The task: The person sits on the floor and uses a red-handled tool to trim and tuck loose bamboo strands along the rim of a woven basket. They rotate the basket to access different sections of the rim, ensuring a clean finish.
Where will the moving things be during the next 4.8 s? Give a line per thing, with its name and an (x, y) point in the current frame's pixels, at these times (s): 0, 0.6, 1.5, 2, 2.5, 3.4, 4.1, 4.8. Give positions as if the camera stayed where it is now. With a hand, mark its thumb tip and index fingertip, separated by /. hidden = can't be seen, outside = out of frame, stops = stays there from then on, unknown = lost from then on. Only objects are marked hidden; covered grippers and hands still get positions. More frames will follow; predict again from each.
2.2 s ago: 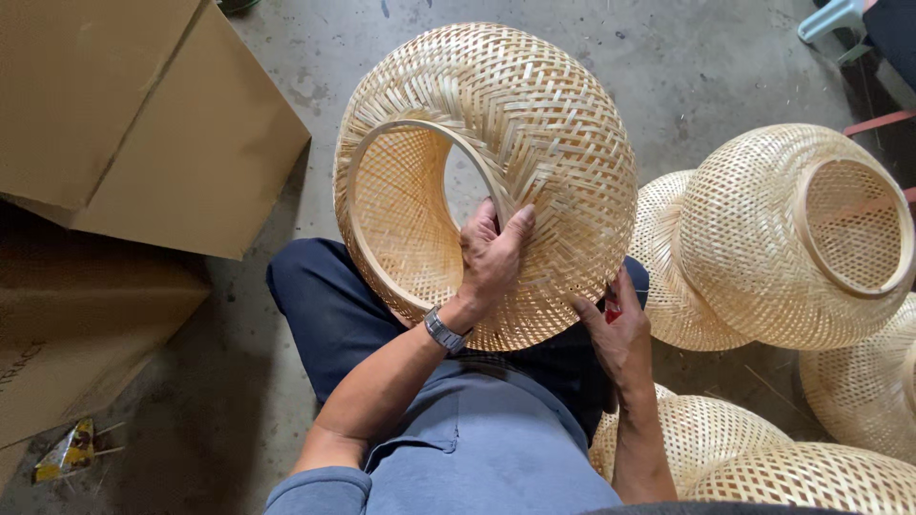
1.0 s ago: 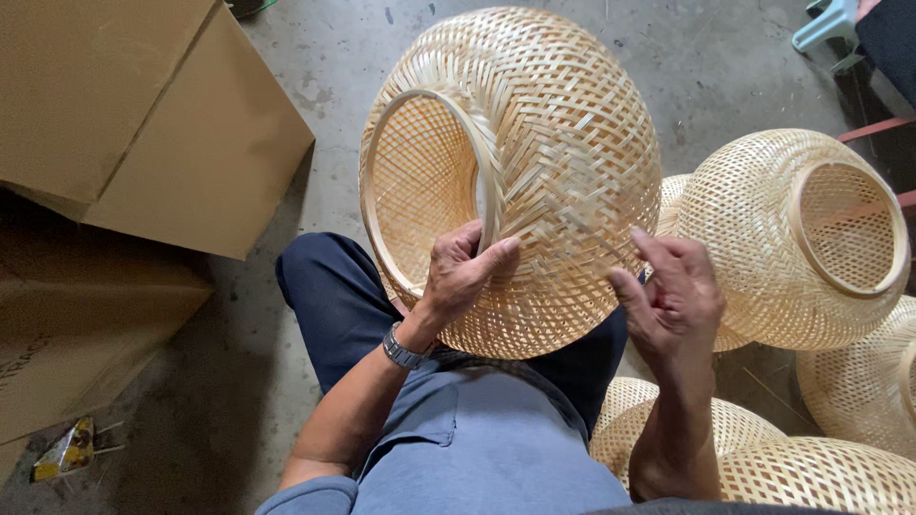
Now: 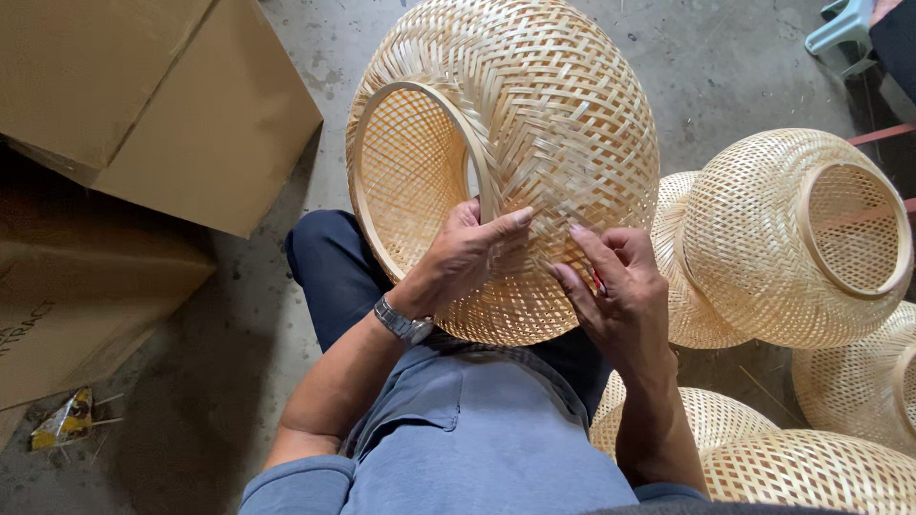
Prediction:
red-handled trimming tool: (598, 283) (599, 287) (608, 250) (601, 249) (600, 249) (606, 246) (617, 246) (586, 246)
left hand: (523, 211)/(538, 206) (515, 218)/(534, 196) (528, 208)/(541, 199) (532, 208)/(541, 203) (532, 209)/(543, 204) (537, 194)/(536, 209) (533, 194)/(533, 206) (527, 211)/(541, 188)
right hand: (556, 273)/(576, 229) (555, 276)/(572, 235) (592, 223)/(587, 192) (593, 223)/(588, 190) (592, 225)/(587, 191) (584, 220)/(591, 187) (578, 239)/(580, 195) (558, 230)/(572, 191)

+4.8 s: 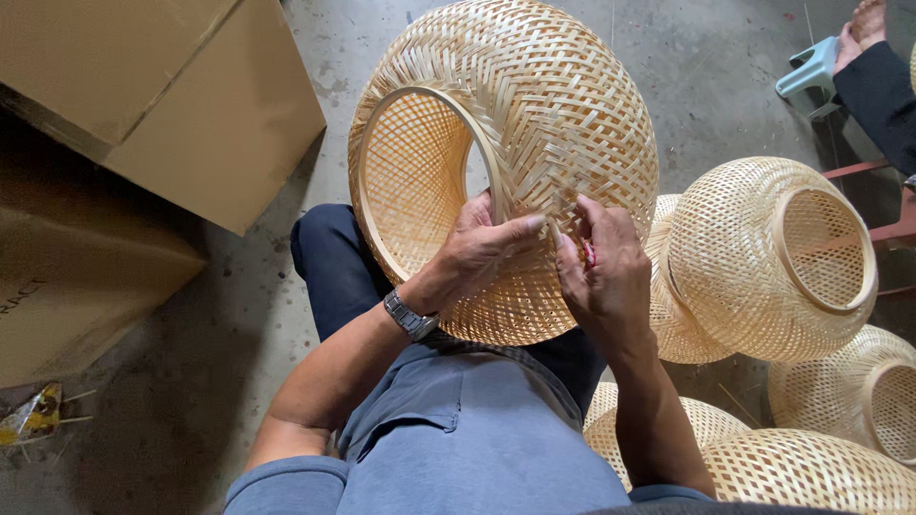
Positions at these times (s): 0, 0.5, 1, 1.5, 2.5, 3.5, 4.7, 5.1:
woven bamboo basket: (504, 170) (501, 166) (501, 166) (506, 165) (508, 168) (509, 170) (510, 167) (537, 120)
red-handled trimming tool: (588, 253) (588, 256) (603, 259) (582, 269) (612, 256) (608, 254) (644, 262) (625, 289)
left hand: (532, 218)/(545, 198) (533, 221)/(544, 198) (533, 225)/(545, 196) (529, 225)/(542, 197) (529, 239)/(540, 208) (530, 242)/(542, 214) (539, 157)/(556, 152) (571, 152)/(574, 118)
right hand: (562, 238)/(577, 200) (560, 240)/(584, 196) (584, 240)/(596, 206) (564, 249)/(575, 211) (572, 242)/(594, 220) (569, 240)/(591, 225) (616, 240)/(640, 214) (634, 257)/(634, 237)

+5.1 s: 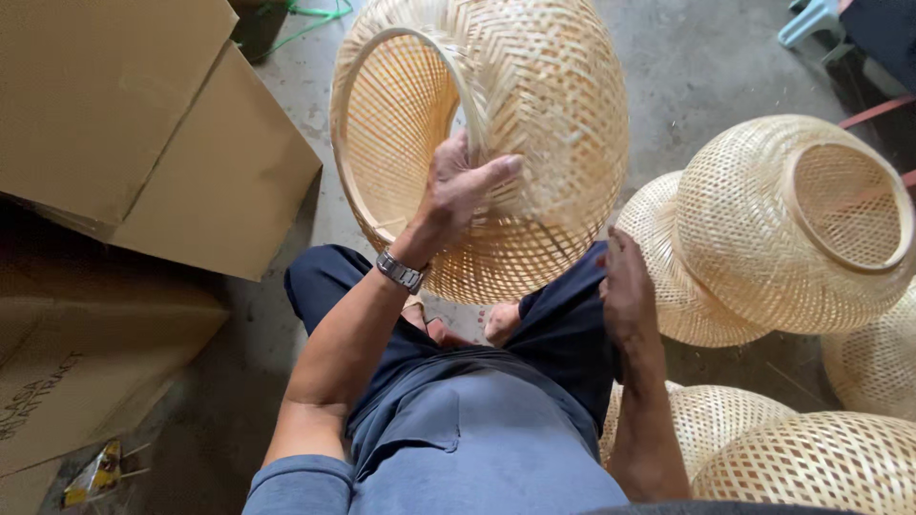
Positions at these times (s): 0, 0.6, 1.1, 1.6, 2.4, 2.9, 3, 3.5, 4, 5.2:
woven bamboo basket: (479, 136) (468, 150) (443, 134) (448, 150) (459, 174) (444, 155) (438, 151) (459, 146) (425, 134) (424, 144)
red-handled trimming tool: (607, 283) (594, 254) (573, 241) (587, 243) (605, 262) (596, 218) (609, 235) (606, 219) (568, 225) (567, 239)
left hand: (516, 161)/(517, 127) (486, 167)/(487, 142) (495, 171)/(480, 142) (493, 169)/(485, 144) (492, 169)/(495, 146) (500, 150)/(494, 134) (503, 149)/(495, 135) (480, 156)/(480, 135) (502, 172)/(483, 157) (504, 171)/(483, 156)
right hand: (609, 250)/(609, 230) (581, 255)/(596, 214) (552, 241)/(583, 188) (552, 243)/(557, 205) (561, 253)/(550, 224) (568, 227)/(551, 189) (569, 214)/(563, 180) (596, 218)/(620, 180) (549, 227)/(574, 175) (554, 223)/(562, 193)

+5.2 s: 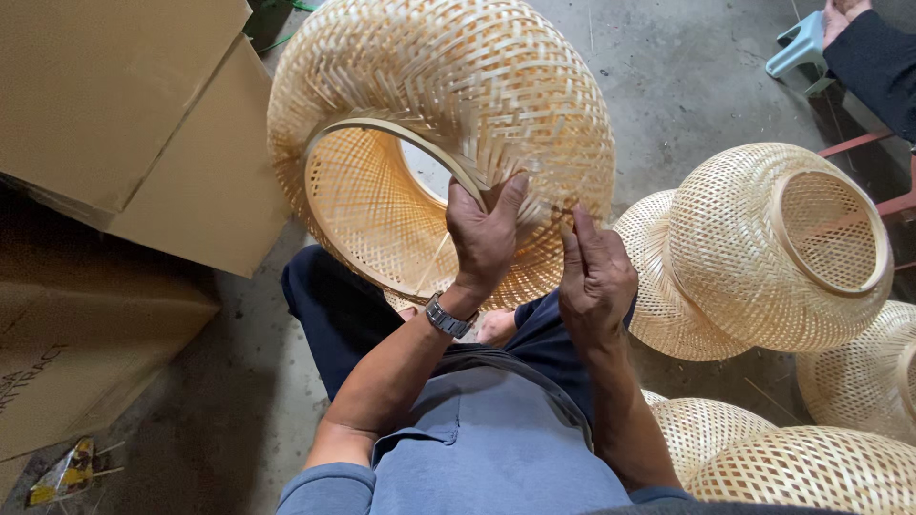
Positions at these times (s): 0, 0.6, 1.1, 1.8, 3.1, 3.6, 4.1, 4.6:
woven bamboo basket: (441, 149) (459, 149) (454, 147) (462, 159) (464, 177) (461, 178) (465, 180) (485, 177)
red-handled trimming tool: (580, 250) (587, 237) (580, 231) (590, 281) (572, 239) (588, 273) (586, 251) (597, 258)
left hand: (520, 180)/(500, 164) (520, 179)/(503, 159) (519, 178)/(502, 158) (530, 187)/(513, 165) (536, 209)/(525, 188) (534, 207)/(524, 187) (531, 206)/(522, 184) (526, 195)/(520, 179)
right hand: (567, 234)/(577, 205) (564, 235)/(606, 189) (558, 231)/(588, 182) (543, 250)/(540, 220) (558, 244)/(572, 191) (552, 244)/(558, 201) (571, 231)/(577, 193) (709, 203)/(734, 176)

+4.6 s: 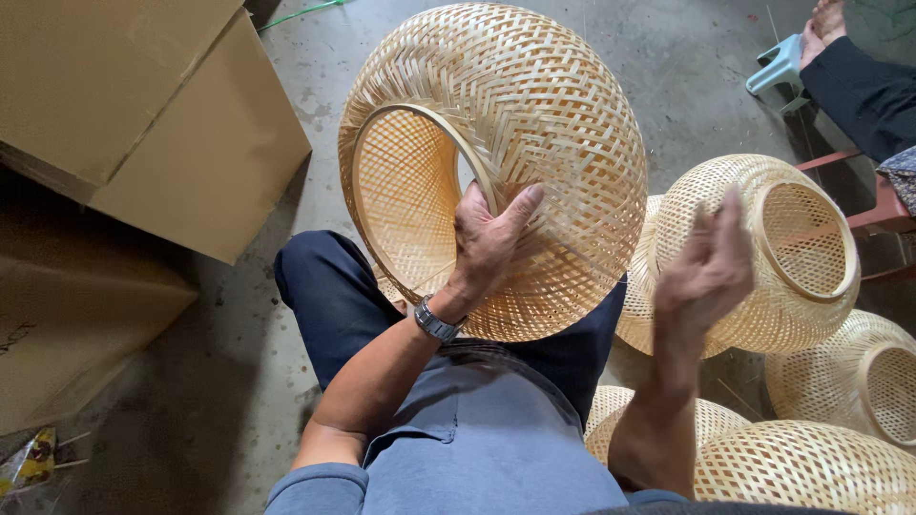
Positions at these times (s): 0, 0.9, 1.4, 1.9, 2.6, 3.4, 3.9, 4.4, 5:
woven bamboo basket: (492, 172) (454, 153) (459, 150) (467, 159) (513, 156) (477, 198) (468, 200) (494, 197) (484, 186)
red-handled trimming tool: (600, 256) (611, 267) (610, 284) (610, 303) (640, 265) (599, 266) (595, 273) (606, 315) (614, 297)
left hand: (534, 191)/(527, 175) (526, 261)/(510, 253) (519, 271)/(513, 263) (422, 120)/(455, 101) (492, 97)/(500, 108) (472, 208)/(483, 194) (471, 208)/(502, 208) (533, 240)/(543, 217) (451, 130)/(477, 120)
right hand: (711, 206)/(736, 181) (572, 268)/(614, 204) (579, 287)/(613, 221) (577, 303)/(615, 232) (596, 243)/(656, 211) (554, 262)/(609, 212) (551, 270)/(607, 218) (624, 272)/(591, 285) (602, 281)/(590, 260)

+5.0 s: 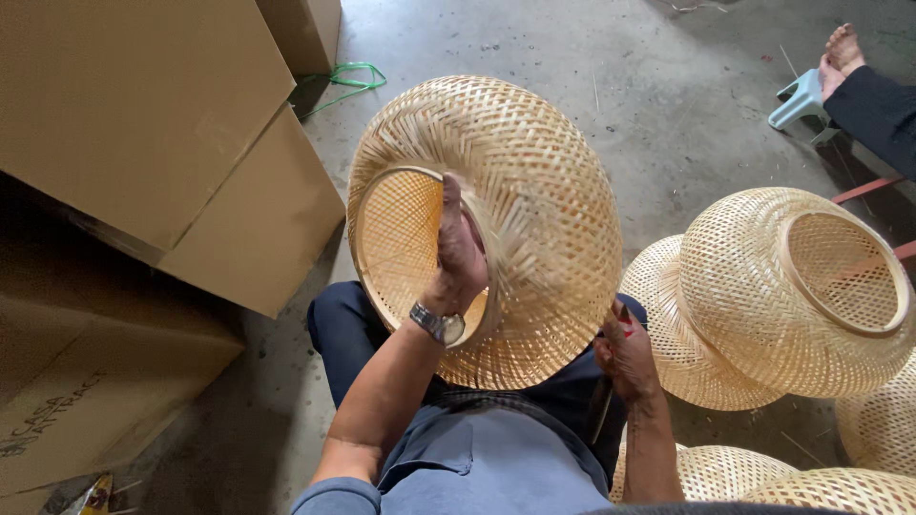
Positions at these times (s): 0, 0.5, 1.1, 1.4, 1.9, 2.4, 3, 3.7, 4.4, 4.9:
woven bamboo basket: (485, 232) (489, 238) (477, 220) (464, 213) (460, 210) (463, 218) (476, 224) (491, 220) (489, 198) (534, 193)
red-handled trimming tool: (623, 329) (636, 351) (590, 268) (577, 264) (578, 263) (607, 283) (658, 294) (593, 352) (553, 382) (544, 393)
left hand: (448, 186)/(474, 175) (485, 191)/(494, 185) (526, 228)/(524, 213) (532, 237)/(522, 221) (534, 241)/(524, 226) (530, 238)/(528, 224) (514, 258)/(514, 240) (541, 297)/(550, 259) (563, 289)/(556, 273) (545, 230)/(556, 212)
right hand: (608, 314)/(597, 295) (641, 320)/(627, 321) (578, 264)/(586, 227) (557, 266)/(583, 222) (555, 260)/(581, 221) (590, 254)/(600, 225) (641, 275)/(631, 299) (617, 304)/(582, 299) (549, 328)/(546, 307) (541, 329)/(524, 326)

